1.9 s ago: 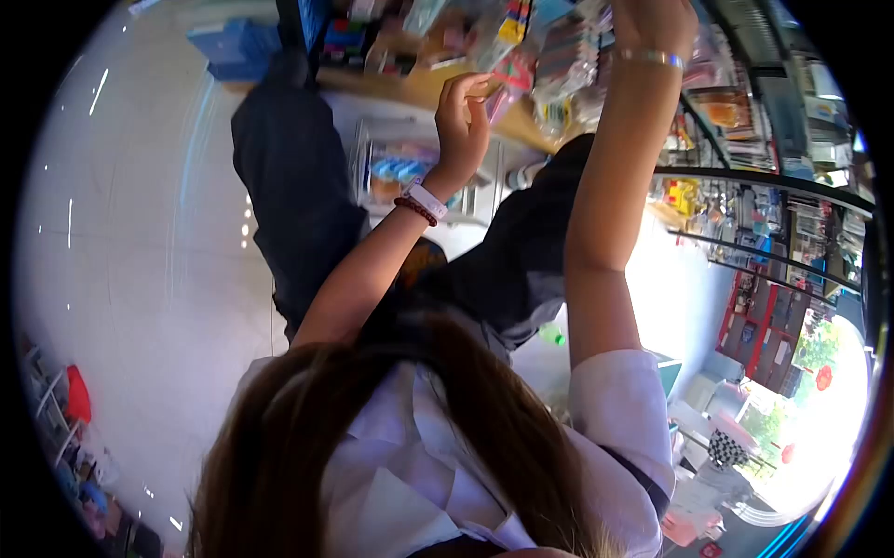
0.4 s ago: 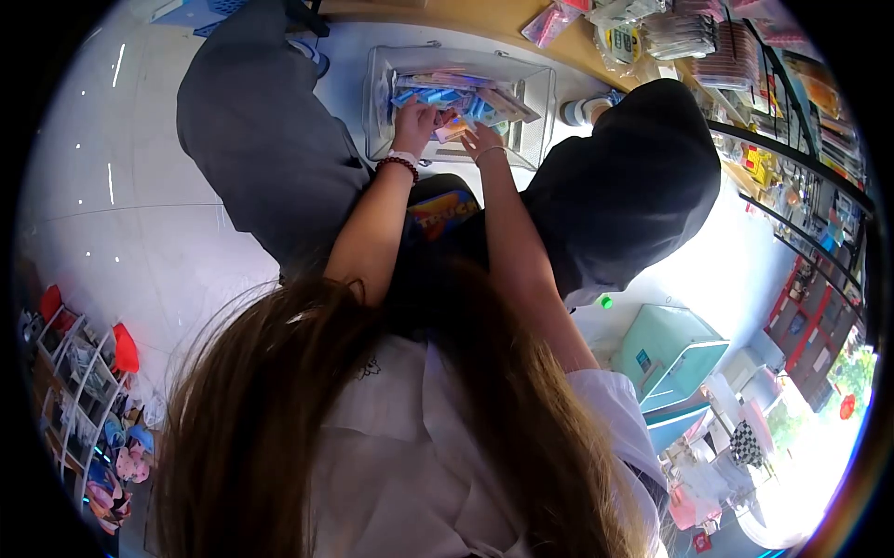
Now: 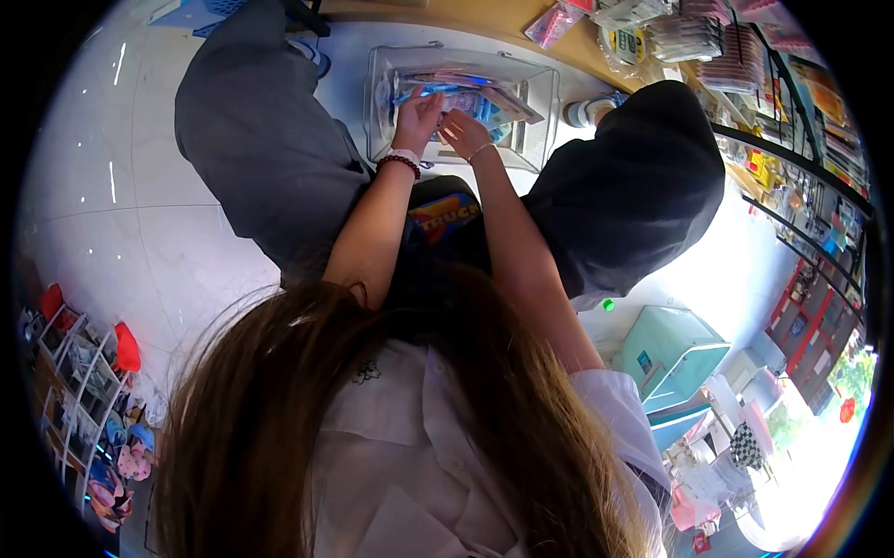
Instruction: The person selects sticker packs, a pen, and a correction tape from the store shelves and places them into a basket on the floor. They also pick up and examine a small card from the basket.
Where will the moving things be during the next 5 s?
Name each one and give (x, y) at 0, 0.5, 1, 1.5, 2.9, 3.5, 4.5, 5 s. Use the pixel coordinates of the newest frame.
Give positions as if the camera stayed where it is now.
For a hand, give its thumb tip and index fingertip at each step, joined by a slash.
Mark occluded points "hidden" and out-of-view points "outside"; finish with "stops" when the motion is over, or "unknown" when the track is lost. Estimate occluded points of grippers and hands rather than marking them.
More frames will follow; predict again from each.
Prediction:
pink cartoon sticker pack: (464, 105) (461, 105) (465, 111) (495, 75) hidden hidden hidden hidden
left hand: (437, 92)/(439, 92) (428, 94)/(423, 80) (437, 93)/(437, 80) (473, 70)/(482, 68) unknown
right hand: (454, 109)/(451, 105) (452, 102)/(449, 104) (432, 132)/(436, 122) (514, 120)/(514, 97) unknown

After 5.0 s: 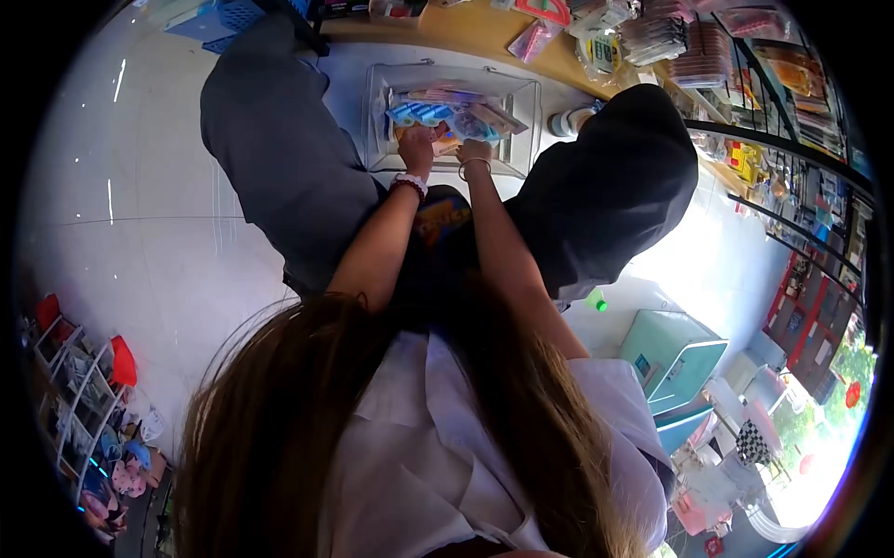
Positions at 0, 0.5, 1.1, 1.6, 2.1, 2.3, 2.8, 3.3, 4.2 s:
light blue cartoon sticker pack: (475, 126) (471, 128) (463, 131) (472, 15) hidden hidden hidden hidden hidden
left hand: (429, 125)/(426, 126) (416, 127)/(415, 119) (444, 124)/(447, 130) (446, 28)/(452, 17) unknown
right hand: (457, 145)/(466, 141) (466, 130)/(462, 130) (439, 129)/(438, 132) (504, 63)/(507, 52) outside unknown

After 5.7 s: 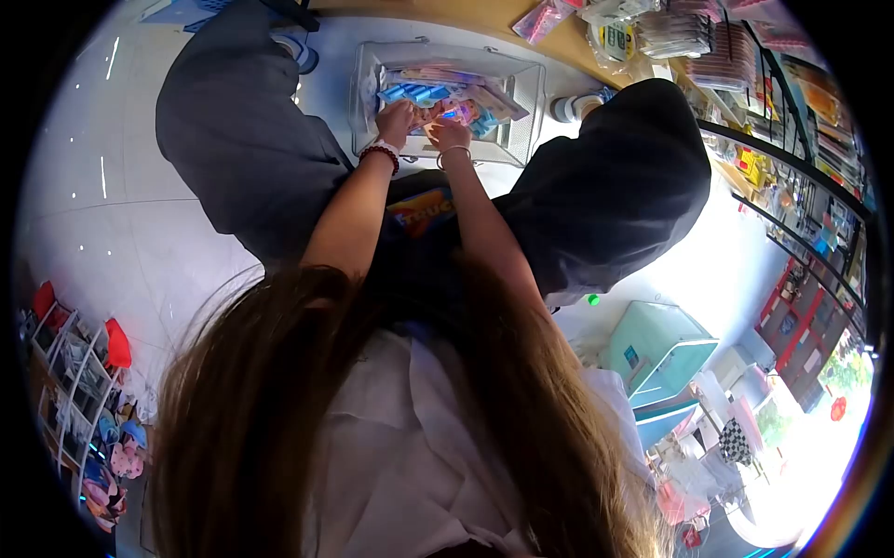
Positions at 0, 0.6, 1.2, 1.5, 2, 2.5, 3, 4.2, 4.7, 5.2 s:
blue pen cap blister pack: (402, 95) (423, 116) (479, 51) outside hidden hidden hidden hidden hidden hidden
left hand: (405, 96)/(408, 96) (436, 126)/(437, 122) (444, 80)/(434, 63) outside unknown
right hand: (436, 119)/(434, 114) (434, 96)/(432, 102) (468, 65)/(469, 50) outside unknown

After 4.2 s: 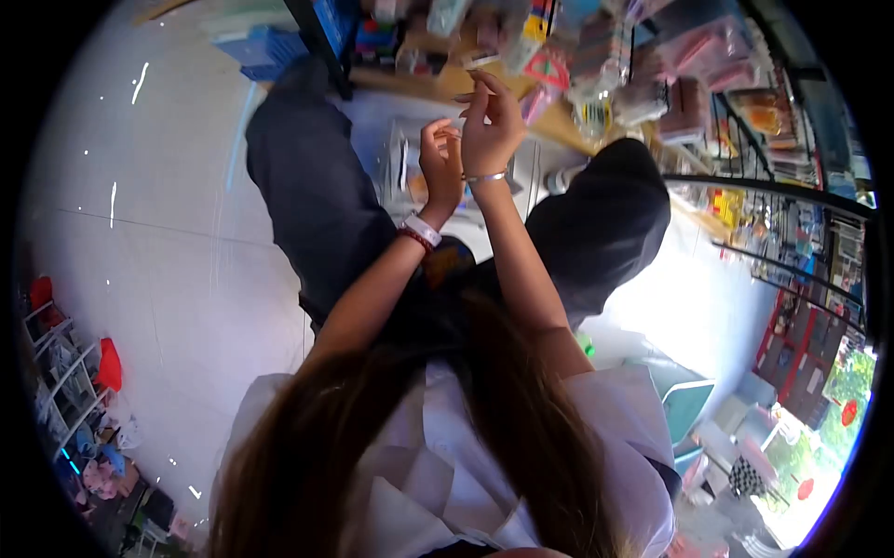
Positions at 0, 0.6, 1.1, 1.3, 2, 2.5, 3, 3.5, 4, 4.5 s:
blue pen cap blister pack: hidden (467, 182) (468, 183) (461, 189) (451, 165) (475, 67) hidden hidden hidden hidden
left hand: (456, 133)/(449, 120) (424, 184)/(427, 181) (435, 185)/(435, 184) (443, 183)/(442, 188) (441, 175)/(437, 168) (455, 98)/(441, 76) unknown
right hand: (481, 86)/(484, 73) (481, 180)/(475, 179) (457, 193)/(465, 186) (443, 203)/(452, 199) (460, 181)/(462, 187) (488, 111)/(487, 106) unknown

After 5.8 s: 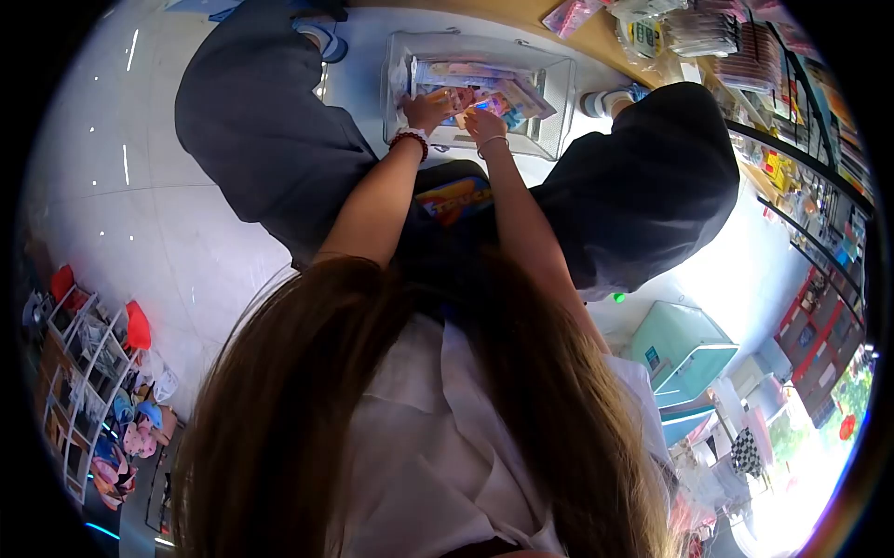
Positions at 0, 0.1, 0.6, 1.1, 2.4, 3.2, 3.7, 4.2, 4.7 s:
blue pen cap blister pack: hidden hidden (446, 98) (474, 76) hidden hidden hidden hidden hidden
left hand: (446, 104)/(436, 99) (450, 104)/(435, 99) (474, 116)/(464, 102) (450, 84)/(438, 81) unknown
right hand: (470, 108)/(469, 103) (472, 102)/(468, 101) (466, 96)/(465, 95) (458, 90)/(456, 83) unknown

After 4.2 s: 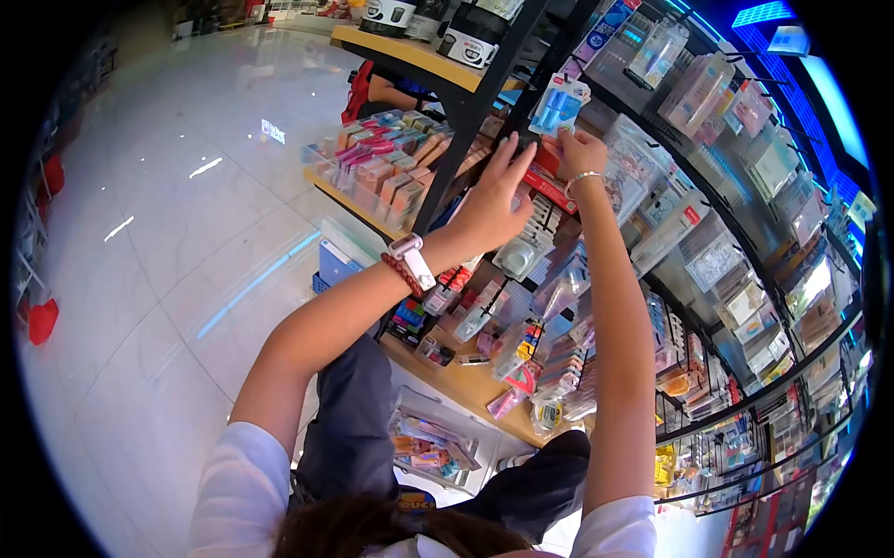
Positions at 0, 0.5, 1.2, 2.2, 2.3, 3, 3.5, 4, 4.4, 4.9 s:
lavender checkered sticker pack: hidden hidden (402, 412) (396, 417) (395, 417) (411, 428) (484, 414) (521, 365) (543, 311) (644, 199)
left hand: (529, 193)/(534, 140) (497, 313)/(507, 297) (413, 441)/(409, 429) (411, 442)/(391, 437) (409, 443)/(390, 437) (434, 444)/(429, 442) (473, 418)/(470, 404) (487, 374)/(488, 369) (505, 331)/(508, 326) (609, 212)/(605, 208)
right hand: (562, 124)/(556, 129) (590, 228)/(585, 215) (431, 442)/(426, 442) (417, 449)/(416, 447) (416, 451)/(415, 448) (415, 455)/(416, 452) (465, 426)/(465, 424) (511, 387)/(503, 383) (550, 354)/(547, 349) (651, 251)/(644, 249)

